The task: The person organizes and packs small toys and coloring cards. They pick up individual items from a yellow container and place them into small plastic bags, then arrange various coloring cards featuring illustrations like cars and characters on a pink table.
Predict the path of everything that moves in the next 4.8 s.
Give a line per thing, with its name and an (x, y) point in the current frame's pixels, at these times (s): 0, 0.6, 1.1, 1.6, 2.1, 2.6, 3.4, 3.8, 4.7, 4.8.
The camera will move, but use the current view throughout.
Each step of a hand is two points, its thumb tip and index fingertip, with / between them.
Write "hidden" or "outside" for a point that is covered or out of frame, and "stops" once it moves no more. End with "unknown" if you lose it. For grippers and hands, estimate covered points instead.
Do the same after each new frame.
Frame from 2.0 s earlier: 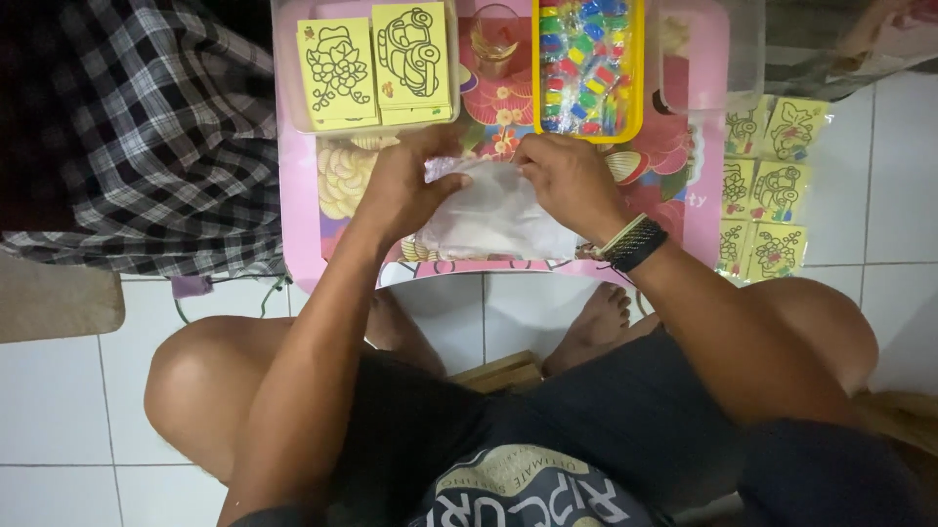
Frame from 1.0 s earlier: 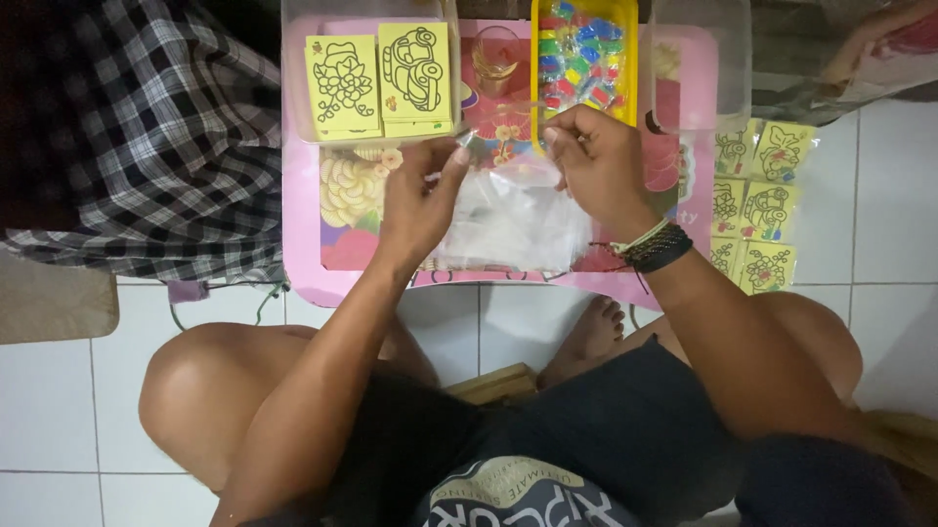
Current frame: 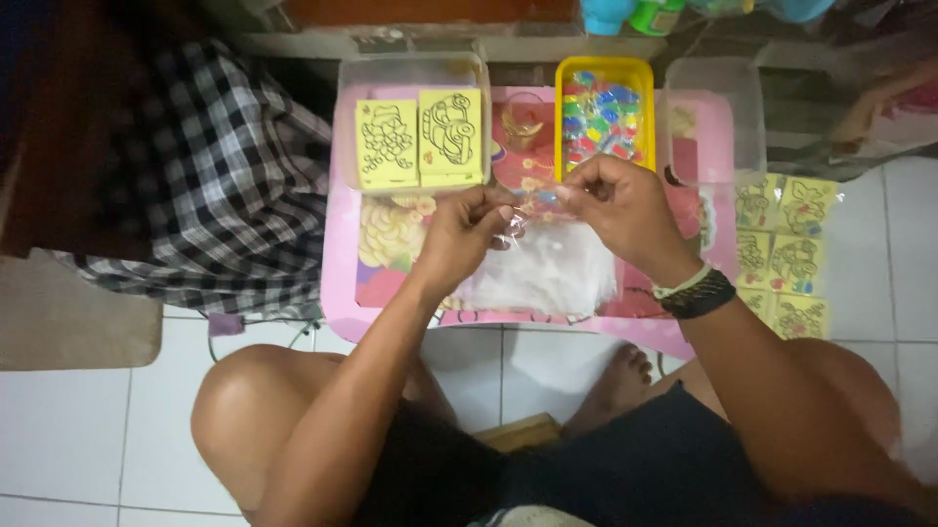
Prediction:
yellow car coloring card: (450, 130) (450, 130) (450, 130) (450, 130) (450, 130) (450, 130) (450, 130) (473, 149) (627, 114) (625, 140)
small clear plastic bag: (533, 220) (535, 212) (550, 199) (550, 219) (541, 223) (534, 225) (513, 248) (514, 260) (550, 236) (559, 231)
left hand: (511, 209)/(516, 202) (522, 174)/(543, 196) (534, 224)/(541, 214) (538, 236)/(526, 183) (523, 246)/(528, 225) (505, 234)/(514, 225) (478, 250)/(491, 249) (485, 253)/(492, 255) (511, 256)/(513, 251) (520, 257)/(520, 250)
right hand: (561, 200)/(564, 192) (561, 222)/(573, 222) (572, 225)/(567, 221) (575, 227)/(561, 227) (568, 233)/(558, 236) (559, 218)/(553, 214) (487, 162)/(488, 92) (497, 125)/(491, 104) (672, 109)/(666, 117) (667, 134)/(668, 138)

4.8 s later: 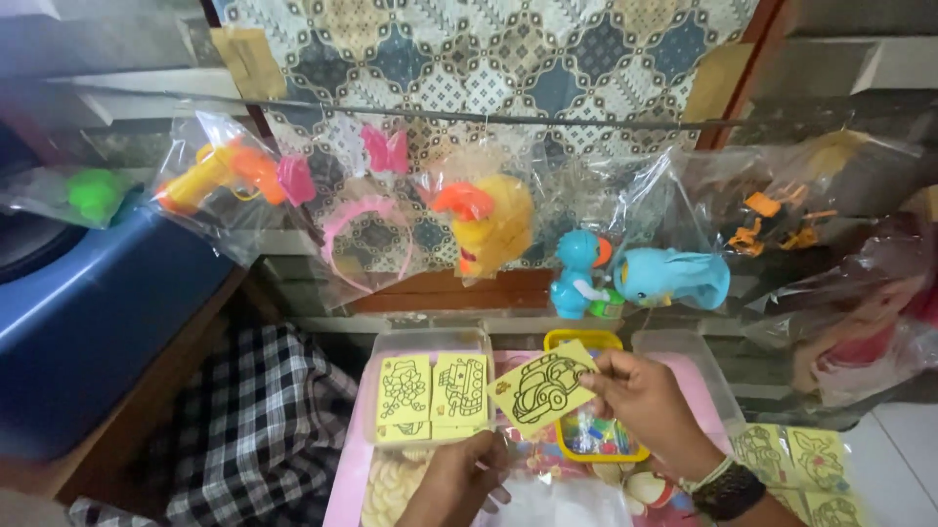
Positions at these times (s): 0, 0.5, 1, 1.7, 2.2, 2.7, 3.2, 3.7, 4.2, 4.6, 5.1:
yellow car coloring card: (545, 386) (546, 405) (543, 411) (531, 433) (524, 421) (523, 454) (534, 453) (517, 447) (513, 443) (516, 449) (524, 456)
small clear plastic bag: (528, 458) (528, 463) (527, 460) (523, 461) (521, 444) (525, 451) (534, 446) (518, 439) (512, 434) (519, 438) (525, 443)
small multicolored packet: hidden hidden hidden hidden hidden hidden hidden hidden hidden (616, 366) (560, 427)
left hand: (499, 483)/(498, 475) (500, 469)/(506, 461) (503, 455)/(496, 398) (508, 444)/(504, 410) (516, 452)/(512, 435) (529, 452)/(521, 442) (534, 457)/(529, 443) (512, 448)/(516, 435) (504, 448)/(509, 438) (513, 448)/(518, 442) (513, 460)/(520, 448)
right hand: (587, 384)/(589, 386) (584, 395)/(584, 400) (582, 394)/(576, 395) (556, 407)/(550, 414) (555, 402)/(553, 392) (543, 421)/(547, 422) (556, 414)/(552, 411) (614, 401)/(599, 390) (612, 408)/(597, 392) (620, 367)/(623, 365) (579, 426)/(573, 423)

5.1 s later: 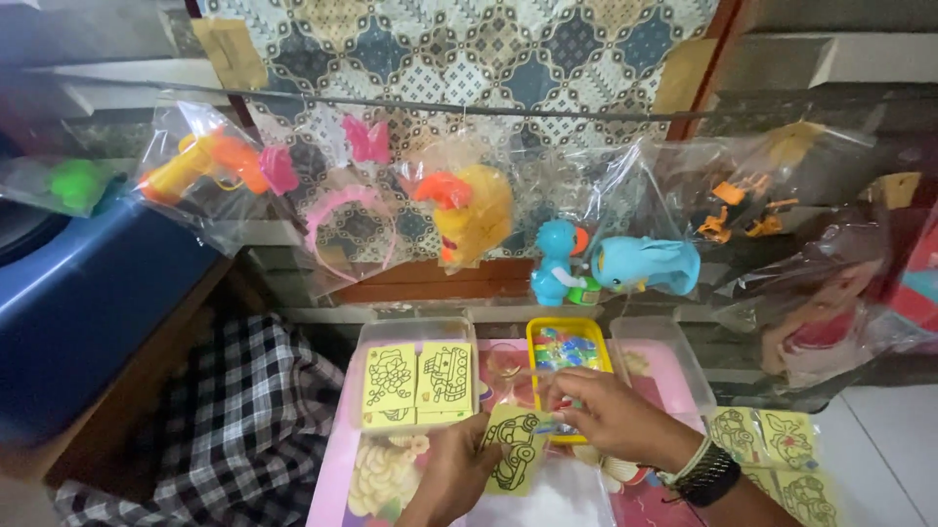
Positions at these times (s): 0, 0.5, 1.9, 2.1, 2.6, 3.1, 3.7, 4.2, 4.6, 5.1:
yellow car coloring card: (511, 449) (511, 452) (507, 439) (507, 439) (506, 433) (452, 398) (441, 403) (441, 403) (440, 404) (451, 403)
small clear plastic bag: (513, 436) (514, 440) (508, 427) (508, 429) (507, 423) (452, 385) (441, 390) (441, 391) (440, 391) (451, 392)
small multicolored packet: (547, 420) (550, 398) (522, 427) (522, 432) (514, 450) (466, 412) (455, 414) (456, 416) (454, 416) (465, 417)
left hand: (502, 454)/(508, 442) (504, 459)/(503, 440) (508, 444)/(500, 439) (503, 439)/(500, 431) (500, 434)/(502, 418) (442, 405)/(442, 390) (431, 407)/(430, 393) (432, 408)/(433, 399) (430, 408)/(431, 395) (440, 409)/(441, 395)
right hand: (565, 418)/(559, 415) (558, 379)/(552, 370) (528, 403)/(528, 400) (527, 401)/(529, 401) (525, 395)/(529, 396) (524, 360)/(524, 355) (495, 376)/(492, 370) (495, 377)/(490, 373) (495, 373)/(489, 372) (525, 354)/(522, 348)

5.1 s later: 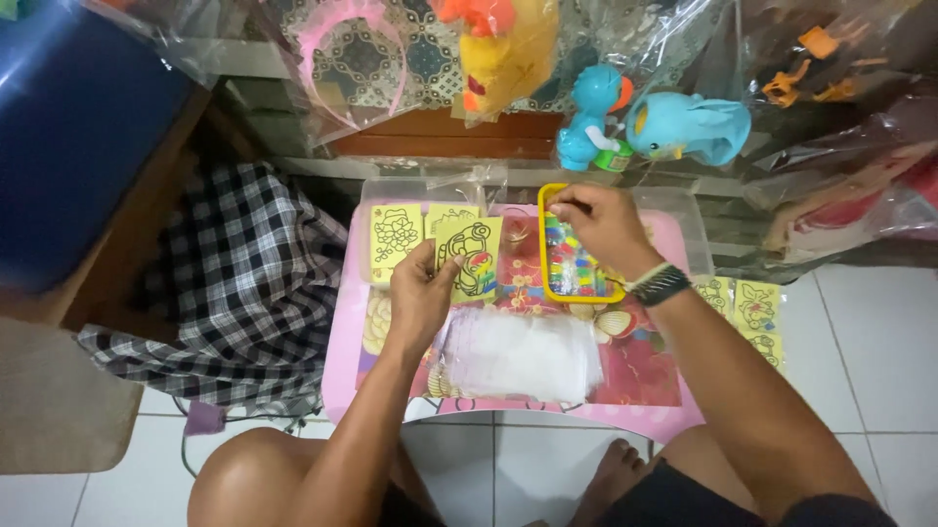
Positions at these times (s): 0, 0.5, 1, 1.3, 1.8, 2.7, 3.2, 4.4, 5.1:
yellow car coloring card: (467, 258) (516, 283) (512, 283) (515, 281) (521, 273) (522, 275) (524, 277) (548, 279) (549, 275)
small clear plastic bag: (467, 246) (522, 272) (515, 272) (517, 270) (523, 263) (530, 265) (531, 265) (549, 260) (550, 255)
small multicolored packet: (481, 272) (524, 296) (520, 296) (522, 295) (529, 286) (537, 290) (537, 292) (564, 293) (563, 292)
thin wooden stick: (557, 212) (535, 234) (563, 232) (552, 238) (559, 227) (541, 244) hidden hidden hidden
left hand: (456, 262)/(456, 248) (515, 286)/(512, 281) (503, 287)/(509, 276) (510, 284)/(510, 283) (513, 276)/(518, 267) (518, 276)/(518, 266) (520, 276)/(515, 273) (531, 231)/(534, 261) (539, 253)/(536, 204)
right hand: (555, 212)/(552, 205) (564, 260)/(559, 262) (574, 221)/(565, 217) (559, 232)/(552, 229) (562, 227)/(554, 220) (539, 249)/(540, 248) (552, 229)/(546, 229) (583, 236)/(572, 247) (591, 226)/(576, 232)

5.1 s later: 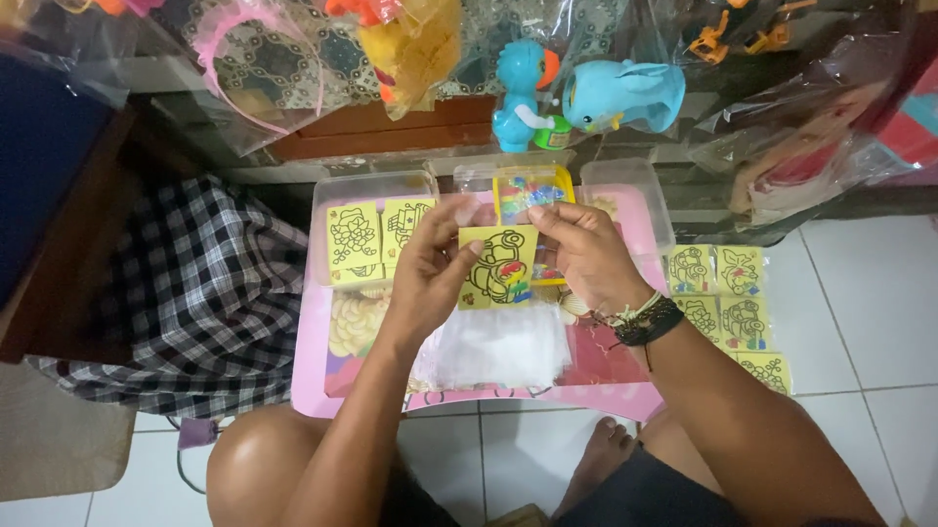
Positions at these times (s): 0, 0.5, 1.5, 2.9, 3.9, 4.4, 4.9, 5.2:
yellow car coloring card: (497, 266) (481, 260) (482, 263) (494, 244) (710, 229) (712, 259) (688, 276) (679, 265)
small clear plastic bag: (495, 246) (481, 243) (482, 262) (494, 244) (710, 229) (712, 259) (688, 276) (679, 265)
small multicolored packet: (513, 281) (500, 273) (500, 275) (516, 258) (726, 248) (720, 277) (697, 289) (686, 279)
left hand: (481, 245)/(470, 196) (475, 242)/(479, 212) (466, 247)/(463, 247) (467, 240)/(465, 240) (473, 281)/(475, 278) (453, 328)/(462, 319) (431, 342)/(445, 319) (453, 336)/(466, 320)
right hand: (535, 210)/(522, 218) (527, 223)/(539, 168) (521, 236)/(515, 231) (528, 231)/(527, 222) (746, 229)/(741, 223) (733, 263)/(732, 262) (712, 276)/(707, 274) (715, 281)/(724, 270)

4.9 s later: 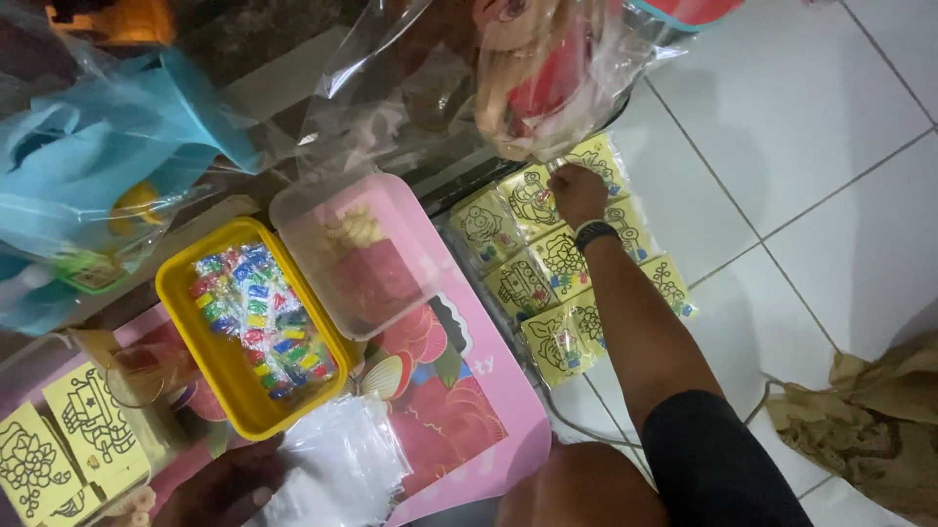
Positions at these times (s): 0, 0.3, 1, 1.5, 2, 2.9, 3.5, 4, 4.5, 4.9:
small clear plastic bag: hidden hidden (330, 423) (330, 423) (311, 430) (274, 397) (248, 403) (253, 410) (257, 419) (255, 425)
left hand: (266, 497)/(275, 449) (266, 500)/(280, 458) outside/(145, 492) outside/(193, 493) (232, 503)/(226, 468) outside/(197, 485) (157, 498)/(169, 471) (176, 498)/(181, 478) (174, 505)/(173, 480) (153, 526)/(41, 460)
right hand: (557, 183)/(553, 182) (557, 196)/(562, 175) (207, 435)/(207, 415) (302, 461)/(271, 410) (240, 450)/(242, 447) (213, 431)/(198, 426) (144, 468)/(149, 436) (131, 487)/(112, 452) (160, 513)/(138, 494) (195, 480)/(195, 480)

